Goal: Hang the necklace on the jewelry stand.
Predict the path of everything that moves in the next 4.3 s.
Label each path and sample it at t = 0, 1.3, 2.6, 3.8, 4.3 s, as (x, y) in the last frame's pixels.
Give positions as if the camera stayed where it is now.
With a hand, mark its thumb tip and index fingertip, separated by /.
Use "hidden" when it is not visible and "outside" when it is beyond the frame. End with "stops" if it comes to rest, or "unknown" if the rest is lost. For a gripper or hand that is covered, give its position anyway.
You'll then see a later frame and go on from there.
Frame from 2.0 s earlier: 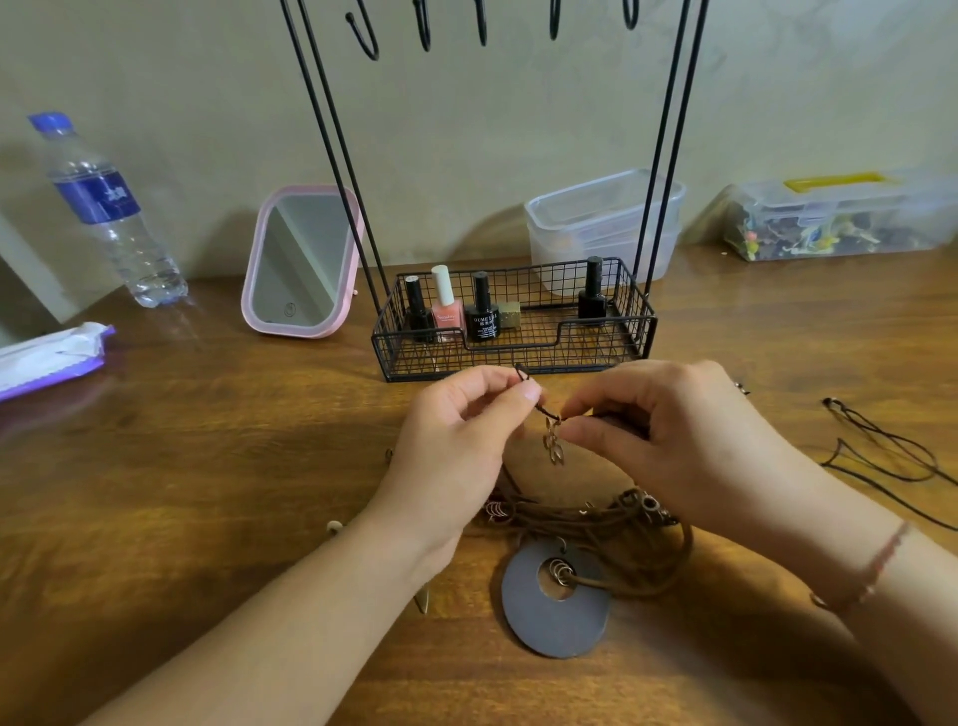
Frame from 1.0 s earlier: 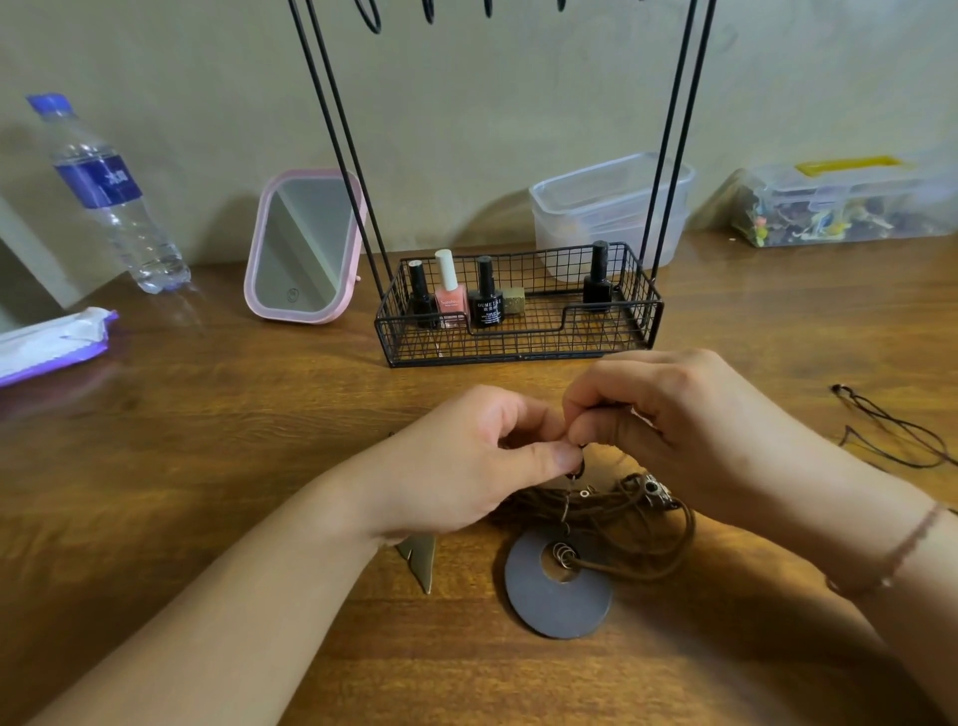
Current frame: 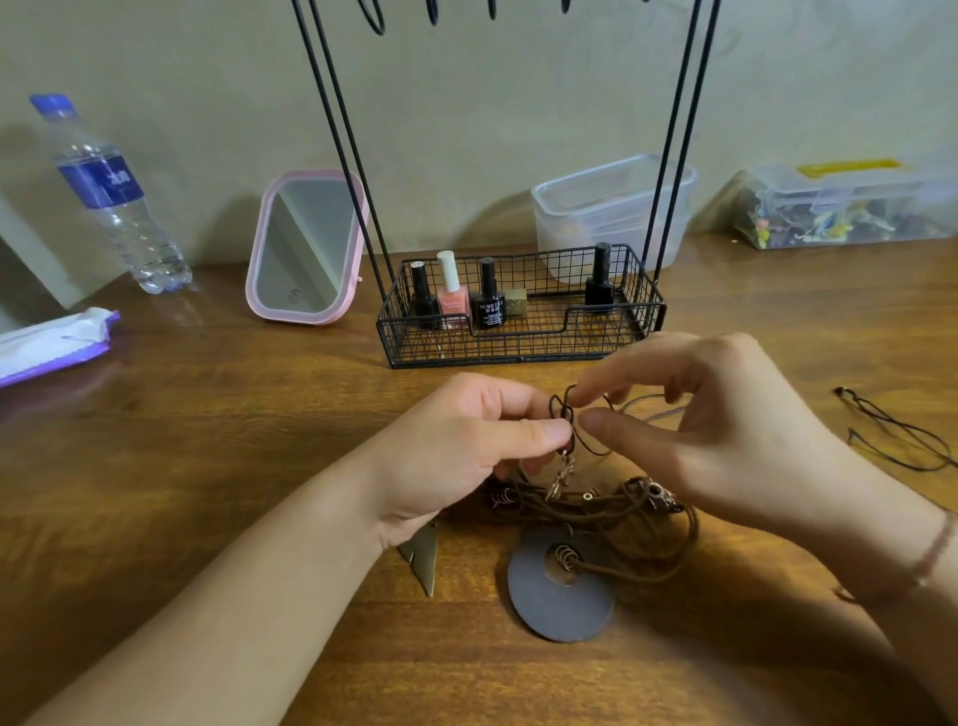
black cord necklace with silver flower pendant: (564, 461) (562, 444) (560, 423) (576, 442) (571, 464)
left hand: (569, 433)/(577, 455) (568, 417)/(579, 421) (552, 388)/(564, 378) (565, 400)/(575, 409) (572, 416)/(579, 420)
right hand: (581, 416)/(563, 412) (571, 413)/(568, 404) (596, 404)/(551, 369) (582, 375)/(584, 363) (590, 393)/(582, 399)

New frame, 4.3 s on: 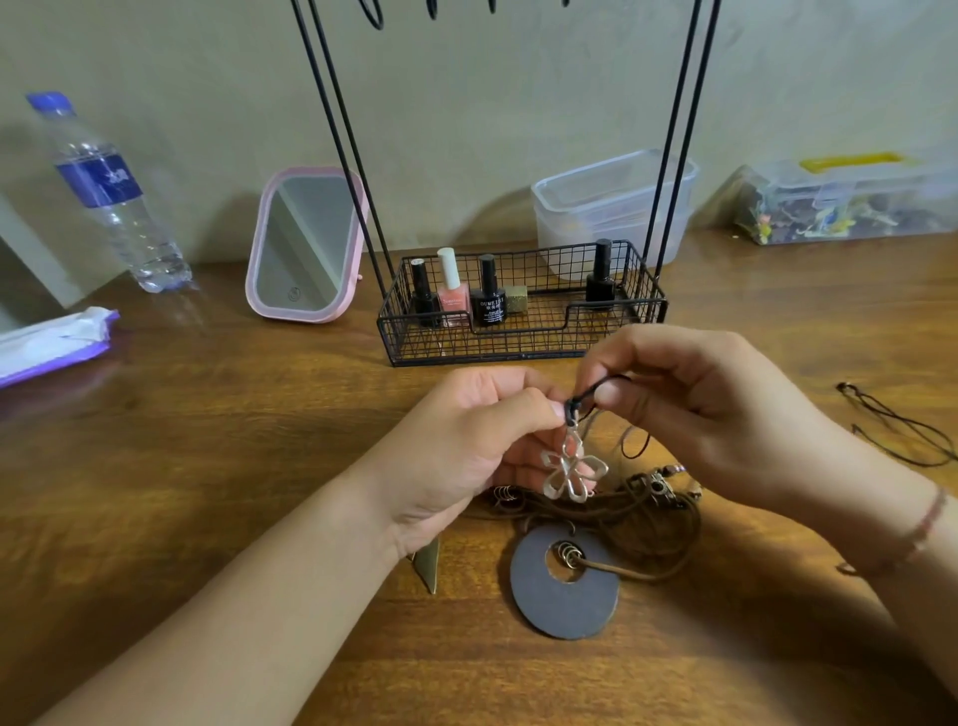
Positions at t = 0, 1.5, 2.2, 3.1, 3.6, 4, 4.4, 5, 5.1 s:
black cord necklace with silver flower pendant: (573, 461) (603, 441) (647, 420) (589, 421) (605, 409) (502, 357) (414, 385) stops
black cord necklace with metal charm and beads: (659, 485) (659, 485) (659, 485) (659, 485) (659, 485) (659, 485) (659, 485) (661, 483) (675, 471)
tangled brown cord necklaces with leaf pendant: (427, 564) (427, 564) (427, 564) (427, 564) (427, 564) (427, 564) (427, 564) (525, 490) (529, 484)
left hand: (574, 414)/(581, 417) (588, 421)/(633, 415) (641, 427)/(617, 492) (621, 411)/(593, 459) (598, 408)/(585, 463) (519, 356)/(514, 390) (426, 377)/(424, 377) (585, 502)/(579, 494) (564, 465)/(556, 478)
right hand: (592, 390)/(583, 396) (613, 326)/(680, 385) (609, 328)/(711, 389) (613, 321)/(684, 377) (618, 314)/(686, 367) (605, 315)/(660, 354) (702, 343)/(699, 349) (640, 516)/(629, 471) (652, 499)/(654, 464)

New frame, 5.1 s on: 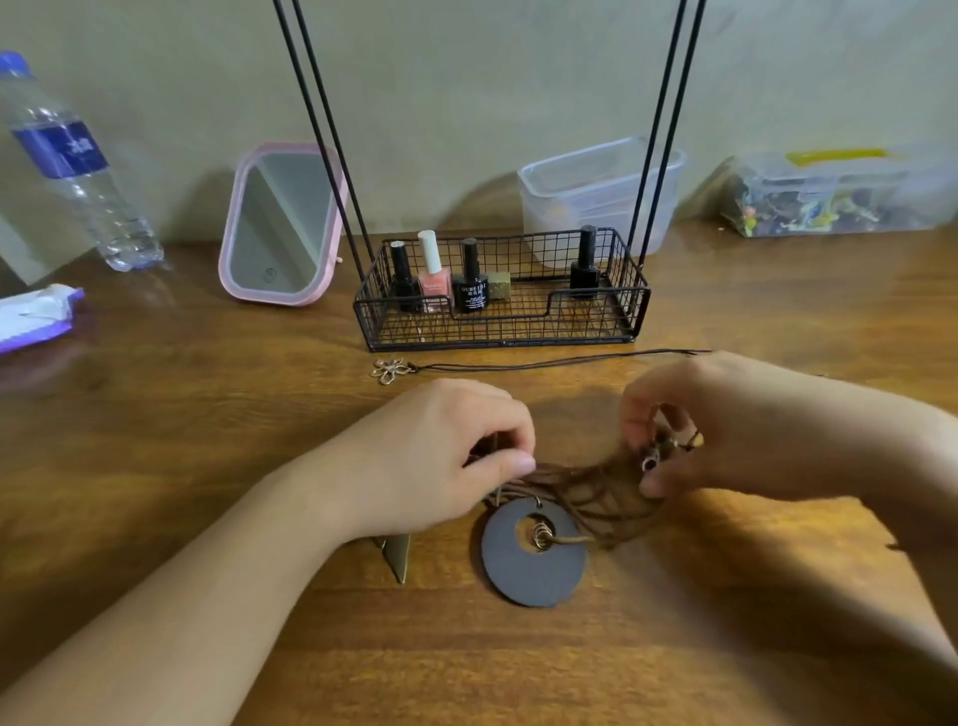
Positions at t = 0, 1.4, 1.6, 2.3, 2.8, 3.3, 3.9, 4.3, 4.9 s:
black cord necklace with metal charm and beads: (651, 460) (591, 391) (532, 469) (560, 468) (668, 466) (683, 409) (600, 405) (512, 350) (516, 385)
brown cord necklace with large dark disc pendant: (533, 552) (553, 517) (534, 510) (553, 362) (468, 528) (536, 629) (543, 607) stops
tangled brown cord necklaces with leaf pendant: (501, 472) (434, 482) (422, 476) (388, 462) (379, 477) (464, 594) (397, 471) stops
left hand: (540, 453)/(532, 467) (517, 342)/(534, 379) (490, 322)/(515, 353) (448, 297)/(510, 246) (435, 353)/(437, 379) (516, 542)/(556, 605) (577, 402)/(585, 403) (346, 316)/(374, 331) (368, 362)/(362, 344)
right hand: (628, 488)/(631, 453) (589, 405)/(577, 400) (534, 476)/(502, 449) (560, 478)/(519, 464) (641, 461)/(655, 474) (704, 362)/(653, 360) (599, 370)/(590, 358) (655, 341)/(674, 357) (662, 363)/(670, 359)

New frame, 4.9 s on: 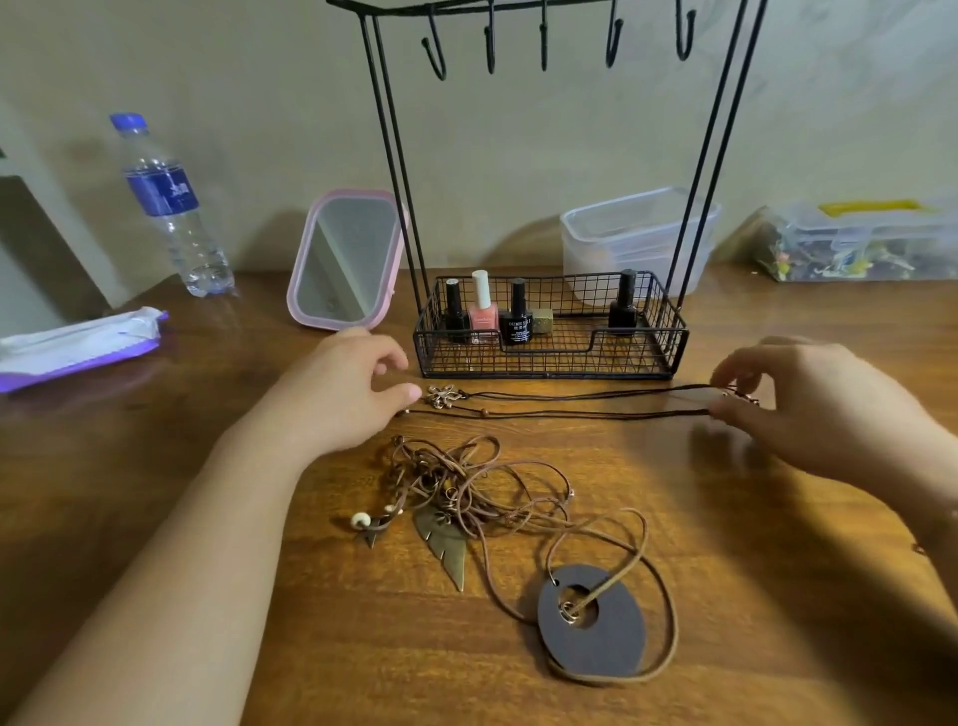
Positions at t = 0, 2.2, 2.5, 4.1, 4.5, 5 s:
black cord necklace with metal charm and beads: (561, 415) (401, 404) stops
brown cord necklace with large dark disc pendant: (590, 623) (543, 449) (639, 470) (675, 484) (671, 490) (666, 499)
tangled brown cord necklaces with leaf pendant: (449, 489) (468, 479) (529, 445) (539, 536) (512, 529) (485, 448)
left hand: (427, 388)/(422, 372) (566, 398)/(525, 433) (602, 461)/(594, 446) (646, 488)/(672, 478) (609, 505)/(640, 443) (505, 366)/(508, 393)

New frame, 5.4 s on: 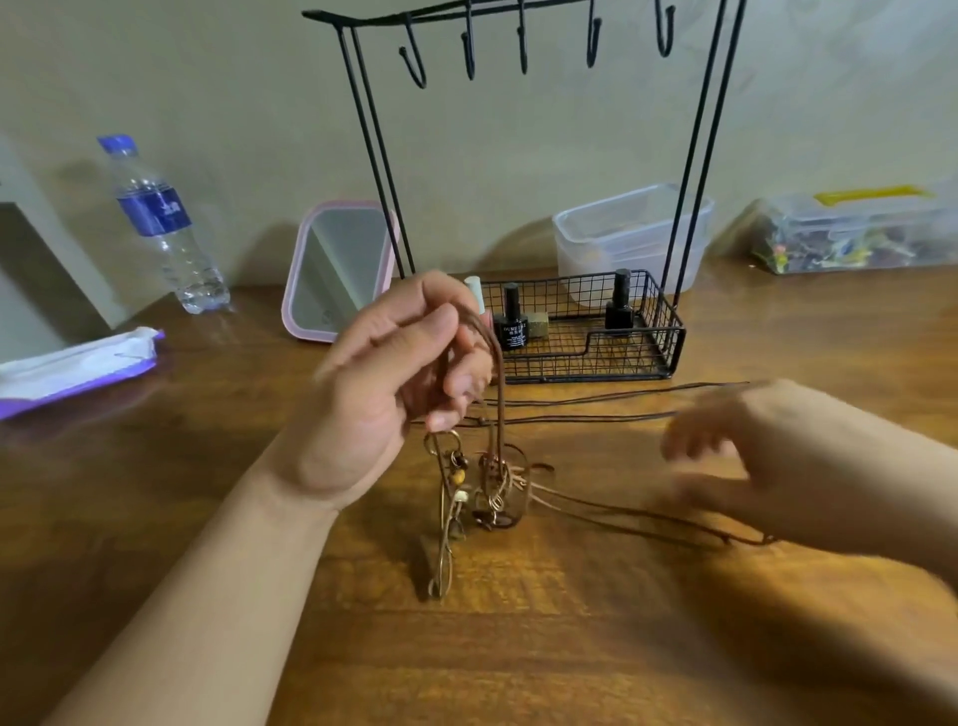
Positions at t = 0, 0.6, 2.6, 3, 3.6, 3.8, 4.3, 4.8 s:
brown cord necklace with large dark disc pendant: (659, 516) (688, 542) (856, 510) (856, 510) (732, 471) (693, 459) (602, 431) (598, 430)
tangled brown cord necklaces with leaf pendant: (479, 479) (518, 471) (507, 493) (492, 517) (576, 519) (566, 485) (551, 452) (546, 459)
left hand: (473, 317)/(477, 345) (427, 297)/(444, 319) (251, 250)/(435, 406) (417, 501)/(425, 422) (594, 506)/(590, 508) (570, 448)/(578, 471) (555, 408)/(577, 419) (552, 404)/(574, 432)
right hand: (651, 486)/(663, 473) (770, 359)/(736, 403) (703, 442)/(726, 459) (678, 410)/(682, 403) (618, 521)/(618, 511) (623, 495)/(641, 507) (611, 437)/(616, 459) (608, 413)/(615, 446)

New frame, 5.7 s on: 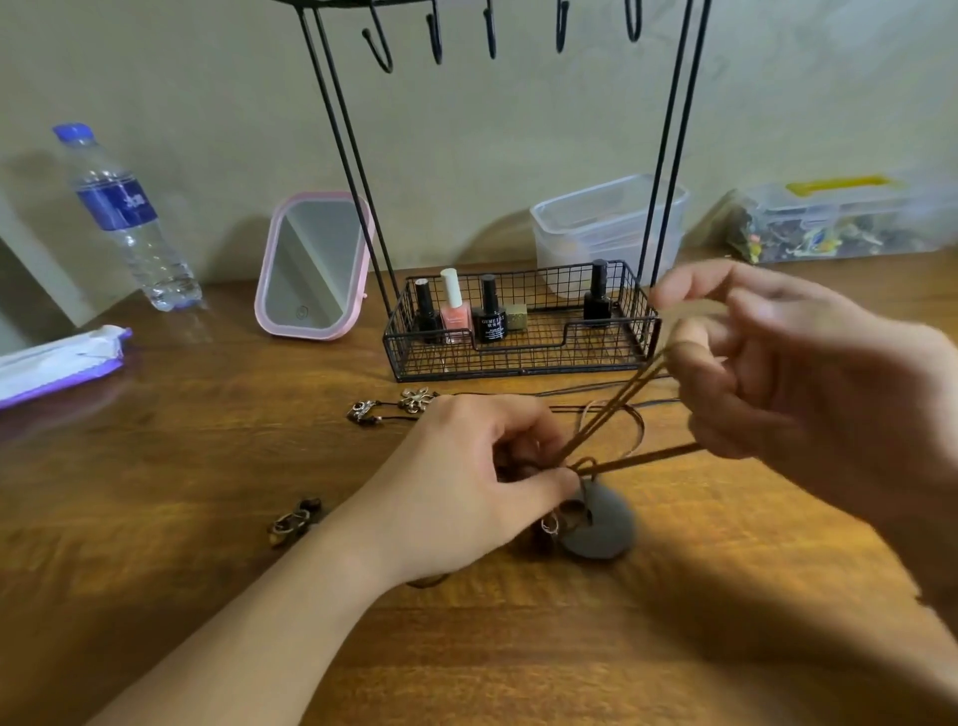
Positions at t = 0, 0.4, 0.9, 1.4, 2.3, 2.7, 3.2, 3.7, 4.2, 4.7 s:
brown cord necklace with large dark disc pendant: (594, 521) (605, 484) (709, 477) (595, 433) (742, 403) (670, 493) (595, 461) (553, 528) (860, 518) (648, 524)
tangled brown cord necklaces with leaf pendant: (554, 501) (513, 452) (517, 491) (582, 528) (473, 458) (456, 422) (457, 396) (494, 457) (469, 454) (501, 461)
left hand: (584, 475)/(573, 473) (560, 480)/(551, 428) (556, 434)/(563, 442) (586, 456)/(600, 428) (482, 422)/(470, 471) (475, 361)/(469, 413) (454, 318)/(485, 363) (525, 392)/(533, 432) (495, 409)/(504, 431) (528, 412)/(533, 424)
right hand: (769, 293)/(664, 301) (817, 308)/(793, 389) (818, 317)/(723, 349) (697, 377)/(607, 338) (759, 356)/(804, 406) (649, 462)/(703, 501) (556, 462)/(579, 488) (698, 329)/(665, 320) (789, 222)/(764, 317) (587, 390)/(578, 408)

